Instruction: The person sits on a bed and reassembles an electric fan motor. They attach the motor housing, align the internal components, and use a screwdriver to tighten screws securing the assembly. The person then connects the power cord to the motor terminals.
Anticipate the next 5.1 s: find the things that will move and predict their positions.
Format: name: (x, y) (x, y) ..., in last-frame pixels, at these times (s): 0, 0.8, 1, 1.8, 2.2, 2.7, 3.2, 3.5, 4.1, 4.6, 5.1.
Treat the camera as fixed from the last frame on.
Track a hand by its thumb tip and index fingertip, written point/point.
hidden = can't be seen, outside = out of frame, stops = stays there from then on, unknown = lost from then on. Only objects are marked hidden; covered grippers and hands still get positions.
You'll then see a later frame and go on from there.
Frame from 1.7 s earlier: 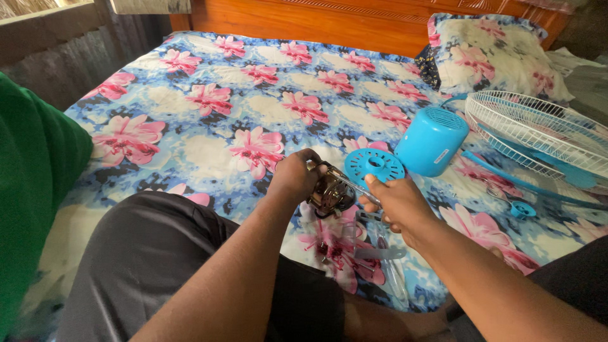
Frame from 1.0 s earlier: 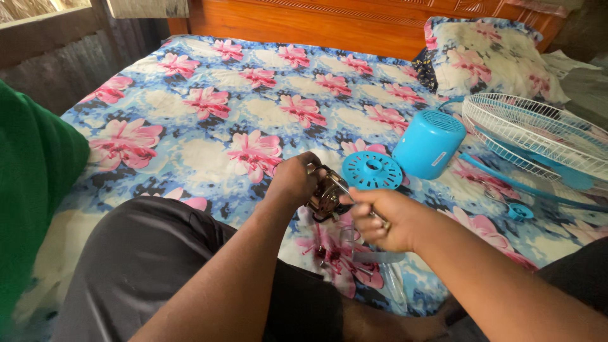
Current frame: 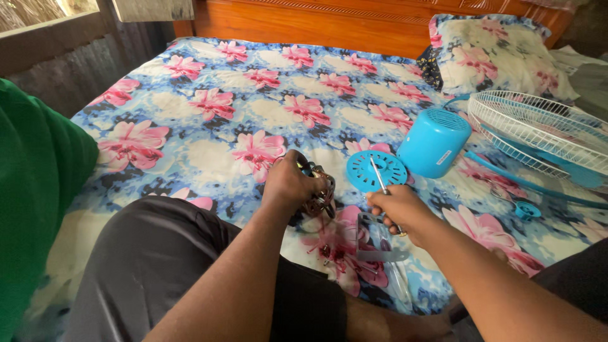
thin metal screwdriver: (386, 193) (376, 238) (366, 246) (351, 186) (349, 179) (352, 181) (344, 179) (346, 176) (342, 180) (341, 186) (341, 185)
left hand: (324, 185)/(302, 166) (317, 181)/(291, 165) (320, 187)/(301, 167) (335, 208)/(323, 173) (330, 195)/(316, 171) (316, 177)/(305, 171) (296, 163)/(301, 155) (267, 232)/(264, 222) (313, 165)/(315, 160) (315, 175)/(312, 171) (323, 194)/(316, 179)
right hand: (368, 197)/(373, 208) (375, 268)/(375, 263) (365, 269)/(370, 264) (336, 191)/(346, 197) (337, 182)/(338, 184) (336, 185)/(336, 181) (332, 185)/(324, 172) (334, 180)/(328, 172) (329, 185)/(325, 173) stops

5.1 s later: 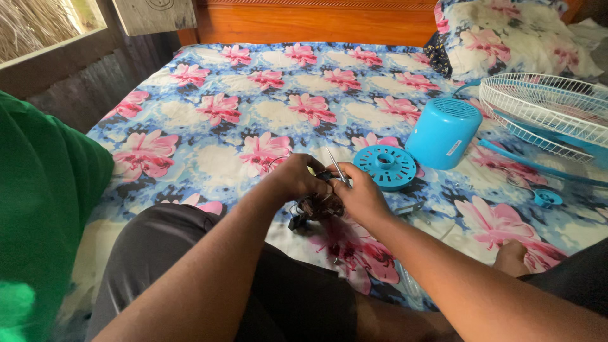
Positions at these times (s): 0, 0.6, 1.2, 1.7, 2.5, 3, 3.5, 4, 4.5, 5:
thin metal screwdriver: (345, 181) (348, 200) (351, 195) (355, 201) (363, 203) (352, 197) (360, 208) (351, 192) (356, 192) (359, 203)
left hand: (328, 191)/(320, 176) (313, 172)/(311, 168) (312, 172)/(310, 171) (314, 176)/(312, 170) (318, 178)/(315, 171) (314, 173)/(312, 168) (316, 183)/(311, 173) stops
right hand: (333, 183)/(330, 170) (346, 208)/(347, 195) (353, 205)/(349, 187) (352, 194)/(358, 205) (362, 194)/(365, 204) (351, 200)/(359, 202) (361, 197)/(363, 214) (352, 192)/(359, 194) (360, 188)/(362, 200) (353, 193)/(353, 205)

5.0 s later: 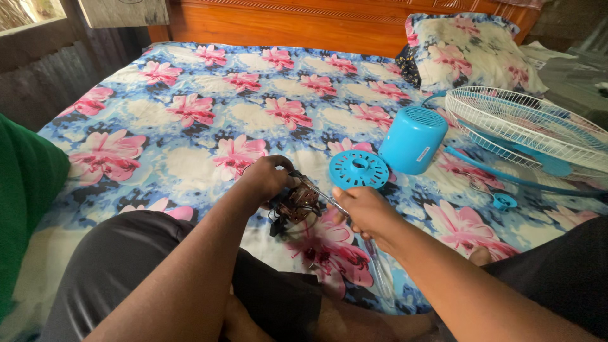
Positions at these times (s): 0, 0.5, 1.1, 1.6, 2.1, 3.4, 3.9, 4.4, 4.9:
metal fan motor with wires and capacitor: (295, 199) (295, 197) (295, 198) (294, 193) (298, 155) (308, 169) (306, 178) (327, 183) (331, 186)
thin metal screwdriver: (338, 206) (337, 203) (331, 200) (354, 198) hidden (328, 215) (328, 215) (328, 215) hidden
left hand: (297, 183)/(293, 172) (297, 180)/(293, 172) (299, 180)/(296, 172) (309, 188)/(293, 169) (281, 142)/(303, 144) (295, 149)/(313, 166) (300, 159)/(319, 177) (332, 173)/(337, 184) (331, 168)/(345, 186)
right hand: (333, 196)/(333, 209) (330, 193)/(329, 205) (329, 190)/(326, 205) (345, 189)/(346, 203) (314, 186)/(309, 191) (346, 166)/(346, 155) (359, 157)/(357, 150) (366, 156)/(363, 158) (368, 162)/(364, 157)

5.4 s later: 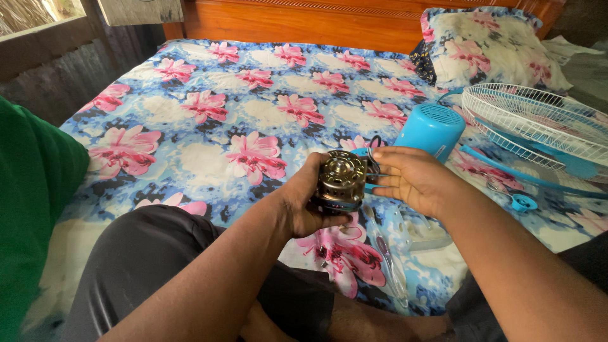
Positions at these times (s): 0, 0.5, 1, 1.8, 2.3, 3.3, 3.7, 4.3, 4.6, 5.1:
left hand: (329, 154)/(355, 177) (332, 157)/(344, 195) (318, 155)/(326, 153) (317, 151)/(321, 144) (315, 140)/(319, 148) (326, 150)/(321, 149) (330, 151)/(324, 147) (329, 149)/(326, 144) (329, 152)/(330, 149) (331, 151)/(333, 136)
right hand: (379, 156)/(372, 154) (368, 165)/(360, 161) (361, 159)/(355, 147) (356, 160)/(349, 146) (353, 159)/(348, 144) (366, 158)/(359, 152) (371, 145)/(367, 150) (358, 159)/(360, 164) (363, 158)/(365, 166) (372, 154)/(370, 158)

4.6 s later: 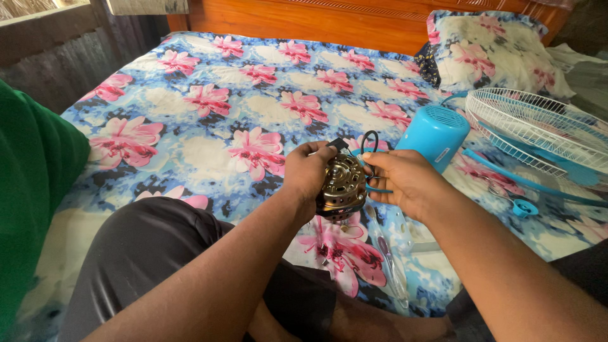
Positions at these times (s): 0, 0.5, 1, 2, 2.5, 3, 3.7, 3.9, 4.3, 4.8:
metal fan motor with wires and capacitor: (340, 188) (340, 185) (339, 187) (343, 191) (343, 191) (343, 192) (343, 193) (344, 193) (345, 193) (350, 195)
left hand: (332, 149)/(332, 147) (334, 148)/(337, 134) (331, 139)/(330, 142) (347, 140)/(356, 143) (350, 143)/(350, 154) (350, 144)/(352, 153) (355, 146)/(358, 151) (356, 147)/(359, 155) (355, 146)/(358, 150) (366, 152)/(364, 155)
right hand: (366, 156)/(367, 164) (375, 153)/(372, 156) (371, 148)/(369, 148) (378, 151)/(373, 150) (378, 151)/(374, 152) (379, 150)/(377, 152) (378, 154)/(375, 154) (378, 155)/(376, 155) (383, 154)/(384, 154) (381, 149)/(375, 145)

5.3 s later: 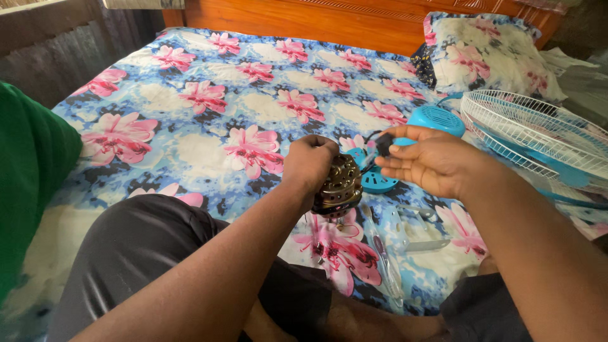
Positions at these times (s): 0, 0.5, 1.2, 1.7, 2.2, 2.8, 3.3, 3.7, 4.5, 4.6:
metal fan motor with wires and capacitor: (337, 184) (343, 181) (346, 183) (368, 194) (357, 189) (354, 189) stops
left hand: (334, 149)/(334, 149) (340, 148)/(338, 149) (342, 150)/(337, 145) (361, 158)/(365, 155) (361, 148)/(360, 157) (356, 148)/(360, 153) (346, 143)/(350, 149) stops
right hand: (394, 147)/(385, 138) (389, 152)/(375, 136) (393, 147)/(385, 138) (394, 150)/(387, 145) (374, 144)/(369, 137) (368, 140)/(360, 142) (378, 142)/(375, 146) (367, 150)/(367, 153) (363, 160)/(368, 161) (364, 157)/(367, 161)

